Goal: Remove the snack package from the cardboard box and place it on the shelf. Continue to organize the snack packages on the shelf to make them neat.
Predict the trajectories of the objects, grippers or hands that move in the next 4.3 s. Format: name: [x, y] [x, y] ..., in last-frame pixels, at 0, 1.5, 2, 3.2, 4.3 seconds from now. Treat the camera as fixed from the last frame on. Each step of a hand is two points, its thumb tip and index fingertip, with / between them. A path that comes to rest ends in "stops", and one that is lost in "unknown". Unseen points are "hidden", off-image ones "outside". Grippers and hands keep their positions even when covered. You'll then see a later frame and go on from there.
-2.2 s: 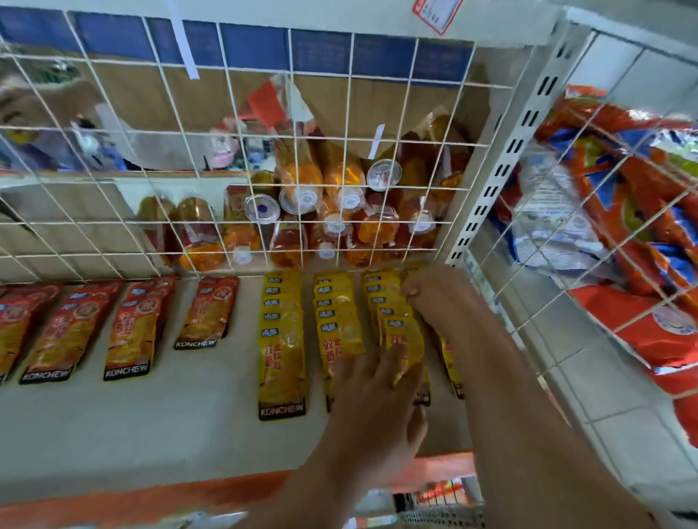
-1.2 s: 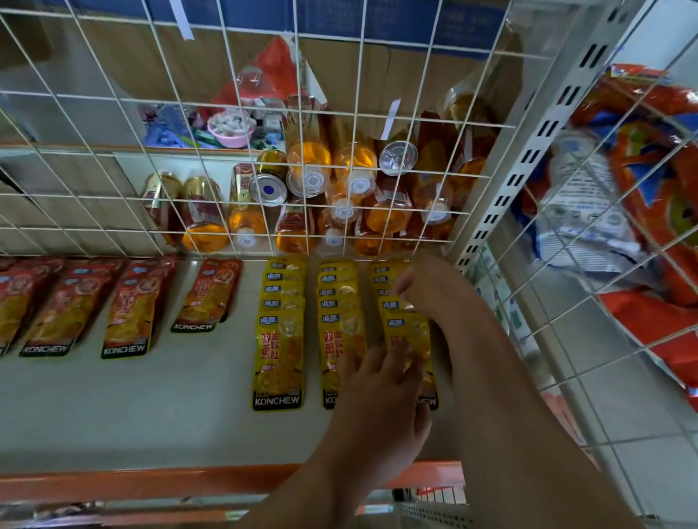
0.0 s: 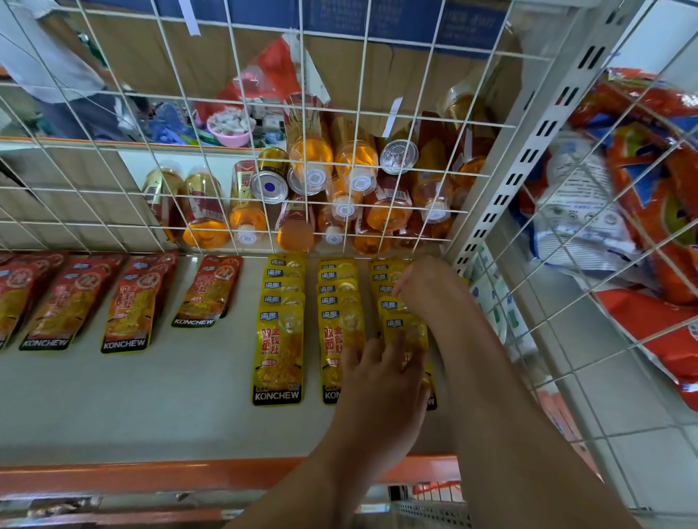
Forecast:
left hand: [421, 385]/[417, 351] [427, 392]/[420, 353] [428, 393]/[420, 354] [426, 395]/[422, 355] [425, 398]/[421, 362]
right hand: [409, 283]/[401, 286] [406, 274]/[390, 272] [412, 263]/[402, 264] [414, 255]/[401, 257] [410, 277]/[397, 283]

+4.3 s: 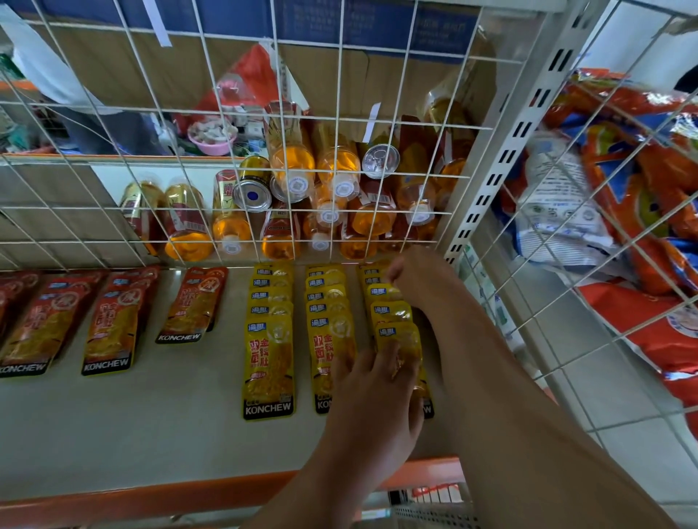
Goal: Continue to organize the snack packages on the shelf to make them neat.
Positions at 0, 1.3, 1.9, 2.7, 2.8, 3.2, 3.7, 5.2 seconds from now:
left hand: [418, 402]/[412, 365] [419, 399]/[414, 365] [414, 396]/[412, 364] [407, 393]/[408, 361] [407, 392]/[408, 360] [409, 395]/[409, 361] stops
right hand: [397, 280]/[385, 288] [397, 296]/[387, 300] [391, 294]/[382, 297] [402, 274]/[389, 277] [405, 275]/[391, 280] [399, 284]/[392, 279] stops

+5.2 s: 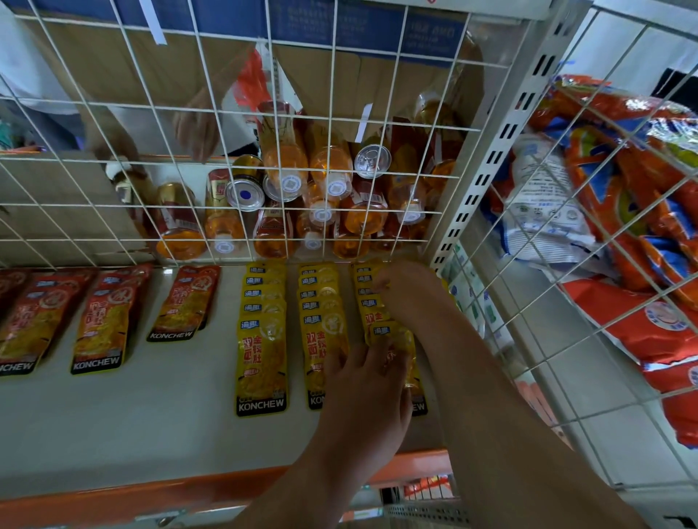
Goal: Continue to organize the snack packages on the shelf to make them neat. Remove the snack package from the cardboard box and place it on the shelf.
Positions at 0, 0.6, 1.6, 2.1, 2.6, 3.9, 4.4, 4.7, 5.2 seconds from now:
left hand: [404, 390]/[402, 360] [413, 407]/[406, 373] [411, 392]/[402, 354] [413, 393]/[405, 355] [312, 342]/[293, 295] unknown
right hand: [390, 286]/[375, 292] [394, 294]/[380, 298] [388, 288]/[371, 290] [394, 270]/[380, 278] [304, 257]/[299, 261] unknown

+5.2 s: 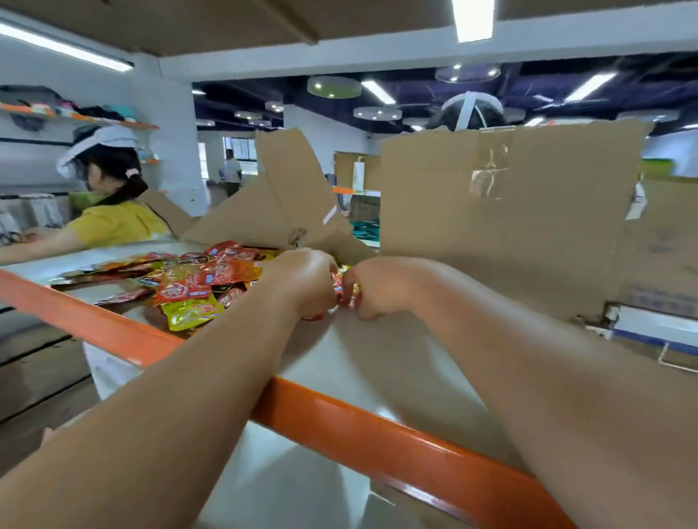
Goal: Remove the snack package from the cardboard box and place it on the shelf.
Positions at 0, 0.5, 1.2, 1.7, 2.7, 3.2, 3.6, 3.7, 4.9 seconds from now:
red Konchew snack packet: [352, 294] [368, 260] [409, 332] [438, 334] outside hidden outside outside outside
red Konchew snack packet: [335, 286] [335, 252] [342, 334] [357, 321] outside hidden outside outside outside
left hand: [327, 298]/[323, 289] [331, 235]/[333, 242] [381, 310]/[360, 297] [373, 323]/[378, 304] outside unknown
right hand: [364, 310]/[357, 306] [396, 248]/[386, 248] [379, 328]/[409, 311] [410, 343]/[400, 316] outside unknown

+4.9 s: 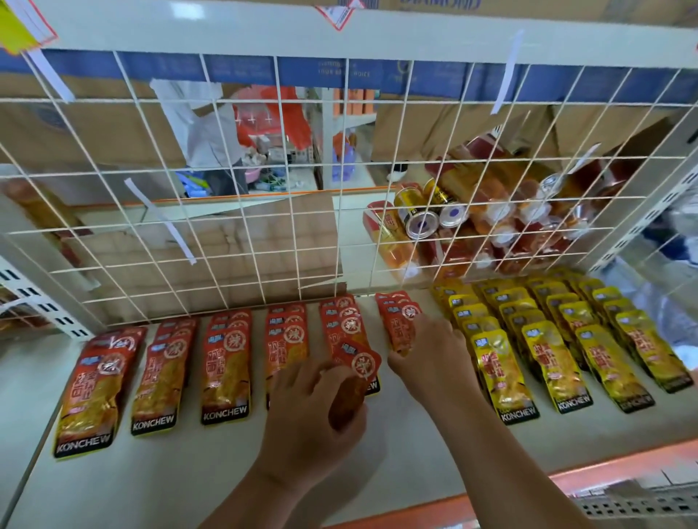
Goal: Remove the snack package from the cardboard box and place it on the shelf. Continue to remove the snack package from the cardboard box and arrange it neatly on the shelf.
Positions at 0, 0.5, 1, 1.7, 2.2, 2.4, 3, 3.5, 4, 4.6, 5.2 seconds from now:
red Konchew snack packet: [405, 329] [403, 330] [404, 330] [402, 333] [400, 330] [396, 328] [389, 326] [390, 325] [392, 327] [391, 330] [391, 333]
right hand: [381, 350]/[407, 334] [389, 343]/[413, 324] [391, 343]/[415, 328] [389, 348]/[397, 311] [383, 344]/[397, 310] [383, 340]/[393, 310] [378, 339]/[391, 312] [379, 337]/[392, 312] [379, 340]/[395, 312] [371, 342]/[396, 314] [373, 348]/[398, 321]

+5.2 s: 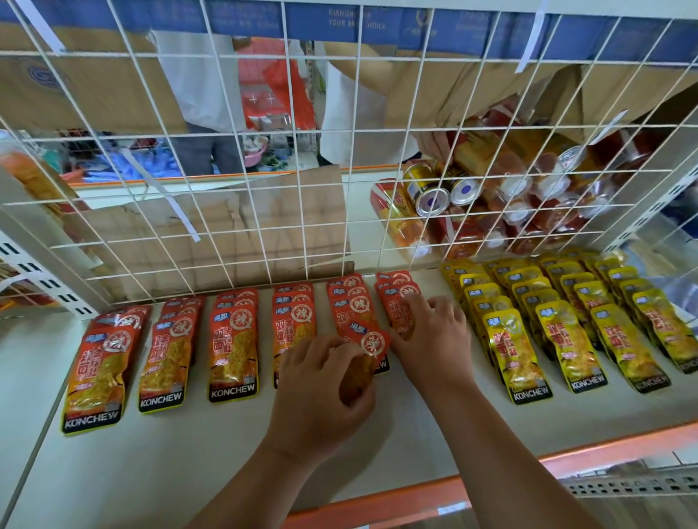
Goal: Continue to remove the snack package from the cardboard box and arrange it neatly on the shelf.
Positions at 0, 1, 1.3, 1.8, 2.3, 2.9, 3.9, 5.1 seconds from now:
red Konchew snack packet: [401, 311] [405, 310] [403, 313] [402, 313] [409, 306] [404, 310] [416, 320] [416, 320]
red Konchew snack packet: [360, 364] [359, 364] [359, 365] [359, 365] [360, 364] [360, 365] [213, 390] [95, 383]
left hand: [372, 383]/[358, 354] [372, 385]/[359, 354] [372, 384]/[358, 353] [373, 385]/[358, 353] [371, 384]/[358, 354] [372, 382]/[358, 354] [239, 408]/[213, 381] [121, 393]/[97, 379]
right hand: [382, 326]/[407, 300] [394, 327]/[418, 300] [387, 327]/[415, 303] [385, 326]/[413, 302] [396, 322]/[421, 296] [392, 321]/[415, 295] [315, 354]/[314, 327] [220, 363]/[221, 342]

